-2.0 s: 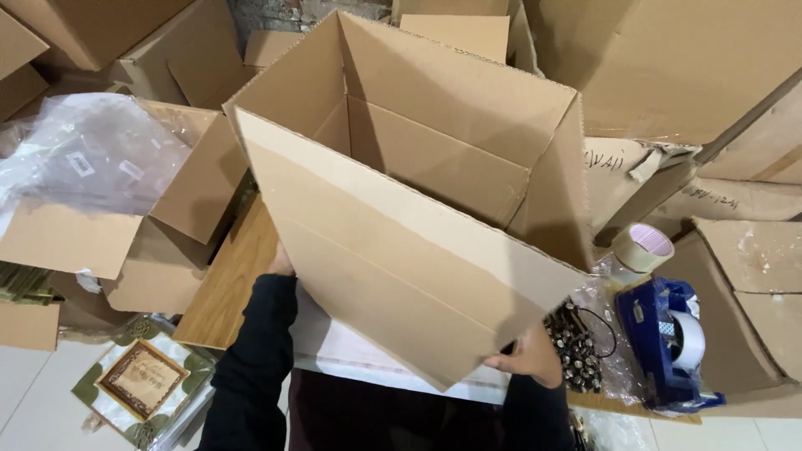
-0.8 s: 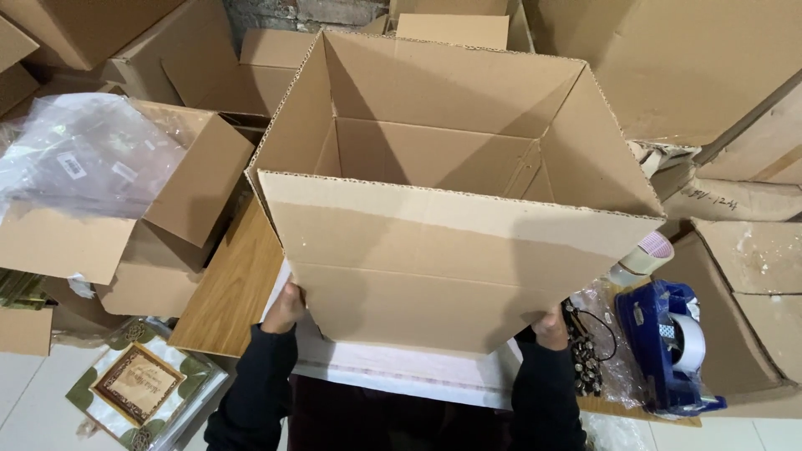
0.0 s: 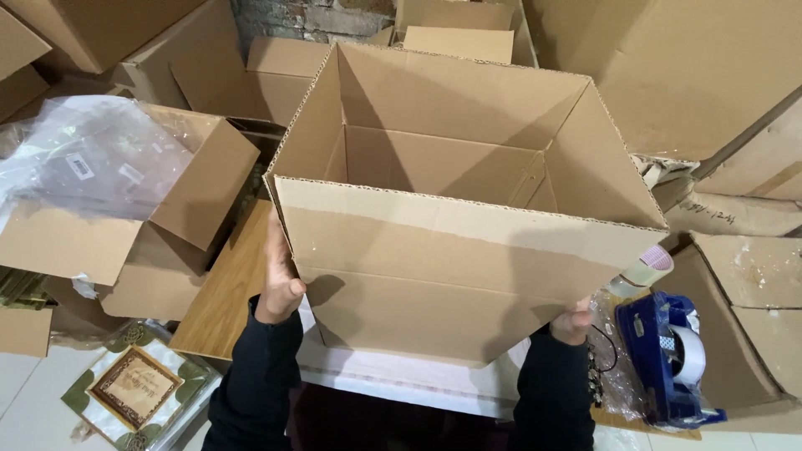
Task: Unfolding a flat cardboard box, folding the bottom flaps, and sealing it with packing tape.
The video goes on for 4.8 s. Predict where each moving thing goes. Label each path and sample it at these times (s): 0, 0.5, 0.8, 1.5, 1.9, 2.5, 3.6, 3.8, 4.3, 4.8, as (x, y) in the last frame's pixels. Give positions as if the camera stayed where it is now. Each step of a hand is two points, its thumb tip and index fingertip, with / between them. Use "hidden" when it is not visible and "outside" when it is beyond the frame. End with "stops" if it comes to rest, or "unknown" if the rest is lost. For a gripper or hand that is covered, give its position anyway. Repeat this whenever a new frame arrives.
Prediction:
brown cardboard box with pale stripe: (445, 225) (443, 223) (446, 224) (443, 232) (440, 234) (447, 236) (445, 237) (445, 238) (445, 237) (458, 237)
left hand: (306, 298)/(291, 193) (322, 213)/(320, 170) (280, 195)/(310, 187) (283, 197)/(295, 172) (278, 249)/(310, 174) (298, 228)/(280, 189) (340, 238)/(388, 214) (334, 238)/(365, 232) (360, 288)/(347, 286) (342, 246)/(325, 276)
right hand: (601, 318)/(570, 265) (656, 253)/(640, 189) (684, 264)/(605, 211) (642, 280)/(614, 221) (603, 285)/(595, 198) (658, 260)/(615, 171) (473, 201)/(463, 150) (480, 226)/(468, 179) (654, 287)/(537, 226) (631, 282)/(567, 240)

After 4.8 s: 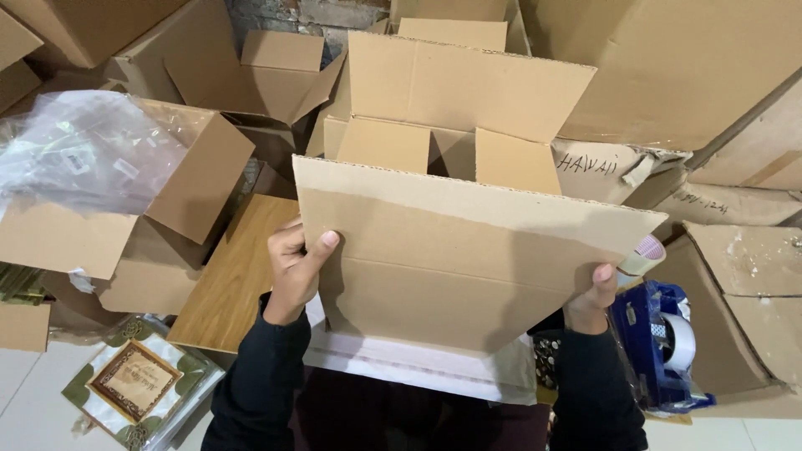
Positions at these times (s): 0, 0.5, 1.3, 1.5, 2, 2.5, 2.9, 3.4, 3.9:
left hand: (334, 233)/(319, 263) (353, 230)/(338, 261) (354, 236)/(370, 228) (378, 253)/(369, 230) (385, 256)/(365, 234) (384, 254)/(364, 234) (385, 255)/(366, 231) (338, 207)/(356, 211) (388, 225)/(394, 200)
right hand: (617, 264)/(556, 224) (609, 245)/(594, 232) (595, 241)/(561, 219) (593, 229)/(568, 218) (526, 117)/(574, 50) (504, 161)/(528, 101) (507, 195)/(500, 198) (508, 199)/(500, 198) (503, 210)/(492, 201)

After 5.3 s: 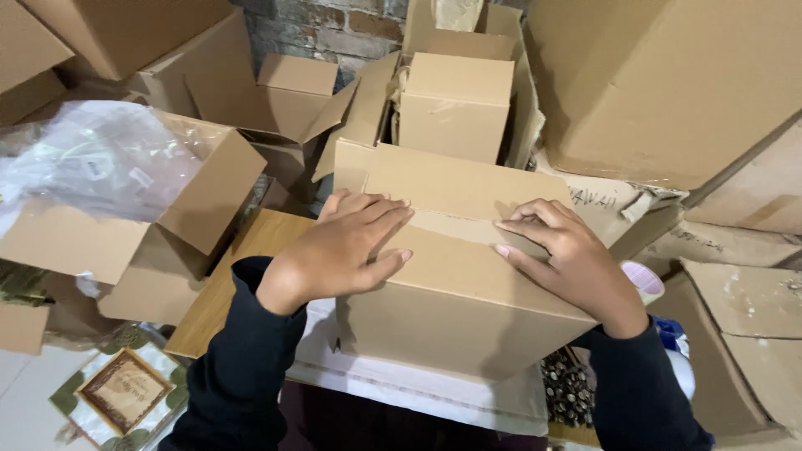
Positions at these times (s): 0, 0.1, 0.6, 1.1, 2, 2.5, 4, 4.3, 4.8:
brown cardboard box with pale stripe: (456, 257) (458, 257) (457, 258) (462, 258) (461, 258) (475, 260) stops
left hand: (404, 257)/(406, 221) (405, 257)/(406, 221) (423, 255)/(415, 221) (426, 253)/(395, 214) (434, 253)/(379, 209) (419, 240)/(386, 192) (542, 307)/(531, 243) stops
right hand: (504, 253)/(499, 229) (506, 256)/(500, 230) (503, 258)/(500, 229) (553, 232)/(551, 234) (553, 240)/(557, 236) (613, 240)/(591, 226) (596, 268)/(581, 233) (665, 260)/(671, 240) (626, 287)/(627, 278)

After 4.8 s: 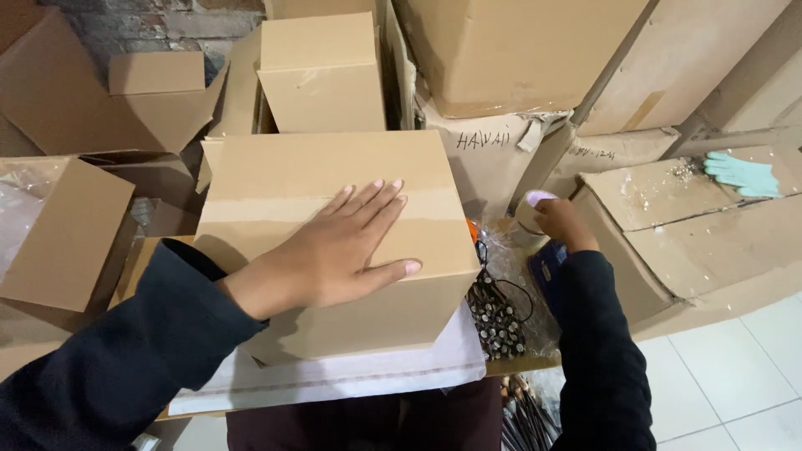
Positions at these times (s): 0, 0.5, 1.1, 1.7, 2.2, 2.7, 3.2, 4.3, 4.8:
clear packing tape roll: (536, 209) (514, 139) (406, 194) (407, 204) (408, 193) (419, 176) stops
left hand: (414, 268)/(401, 204) (413, 267)/(393, 190) (402, 263)/(390, 198) (405, 257)/(397, 219) (401, 258)/(391, 206) (407, 260)/(377, 156) (385, 257)/(363, 189) (289, 260)/(207, 185) (293, 256)/(256, 199)
right hand: (535, 216)/(534, 207) (519, 189)/(531, 171) (432, 237)/(441, 229) (444, 191)/(450, 145) (420, 143)/(416, 142) (447, 123)/(446, 132) (451, 137)/(448, 147) stops

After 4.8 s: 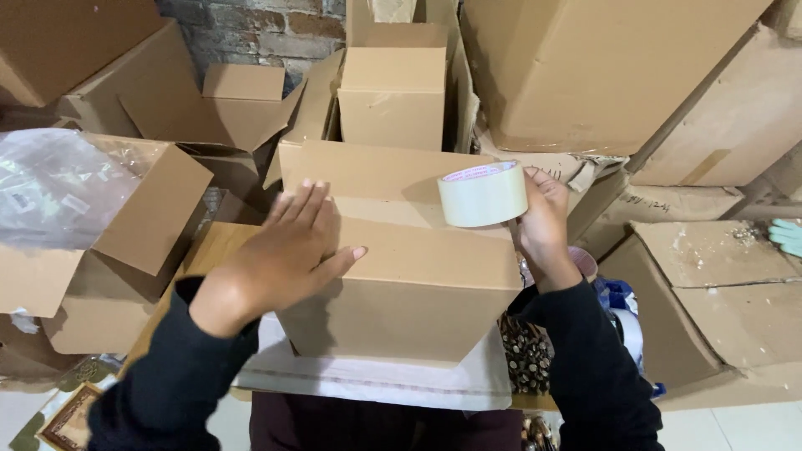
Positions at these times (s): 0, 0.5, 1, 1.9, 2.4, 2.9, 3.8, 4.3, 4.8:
clear packing tape roll: (482, 194) (480, 193) (469, 179) (443, 184) (448, 178) (458, 179) (439, 176) (445, 180) (450, 180)
left hand: (357, 248)/(331, 194) (438, 231)/(437, 163) (448, 215)/(442, 168) (426, 202)/(414, 175) (426, 203)/(421, 167) (434, 207)/(432, 151) (418, 196)/(435, 139) (418, 183)/(455, 128) (434, 203)/(460, 128)
right hand: (514, 168)/(506, 172) (515, 166)/(507, 173) (510, 167)/(500, 176) (581, 155)/(574, 163) (557, 171)/(562, 174) (552, 187)/(557, 193) (538, 208)/(557, 191) (577, 196)/(620, 184) (575, 207)/(605, 204)

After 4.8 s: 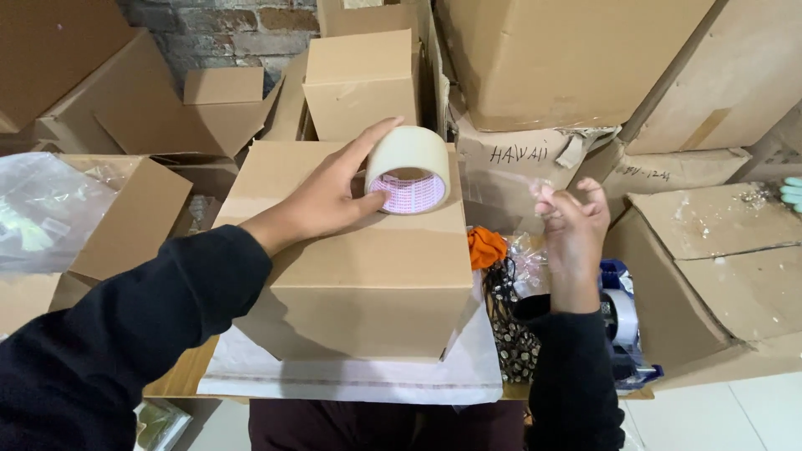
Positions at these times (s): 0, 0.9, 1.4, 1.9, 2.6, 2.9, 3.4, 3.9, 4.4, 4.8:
brown cardboard box with pale stripe: (346, 248) (349, 248) (344, 248) (346, 248) (355, 232) (361, 223) (377, 216) (375, 212) stops
clear packing tape roll: (407, 170) (401, 176) (403, 179) (404, 179) (391, 179) (388, 178) (385, 177) (381, 172) (376, 171) (374, 172)
left hand: (384, 197)/(402, 114) (377, 178)/(409, 113) (376, 181)/(409, 119) (374, 183)/(411, 120) (375, 185)/(410, 127) (369, 182)/(407, 124) (384, 174)/(401, 126) (368, 167)/(392, 124) (361, 166)/(384, 125) (357, 168)/(380, 125)
right hand: (547, 186)/(581, 181) (557, 181)/(607, 177) (578, 174)/(637, 171) (548, 208)/(587, 208) (501, 229)/(523, 230) (491, 229)/(513, 229) (484, 227)/(509, 234) (482, 225)/(497, 229) stops

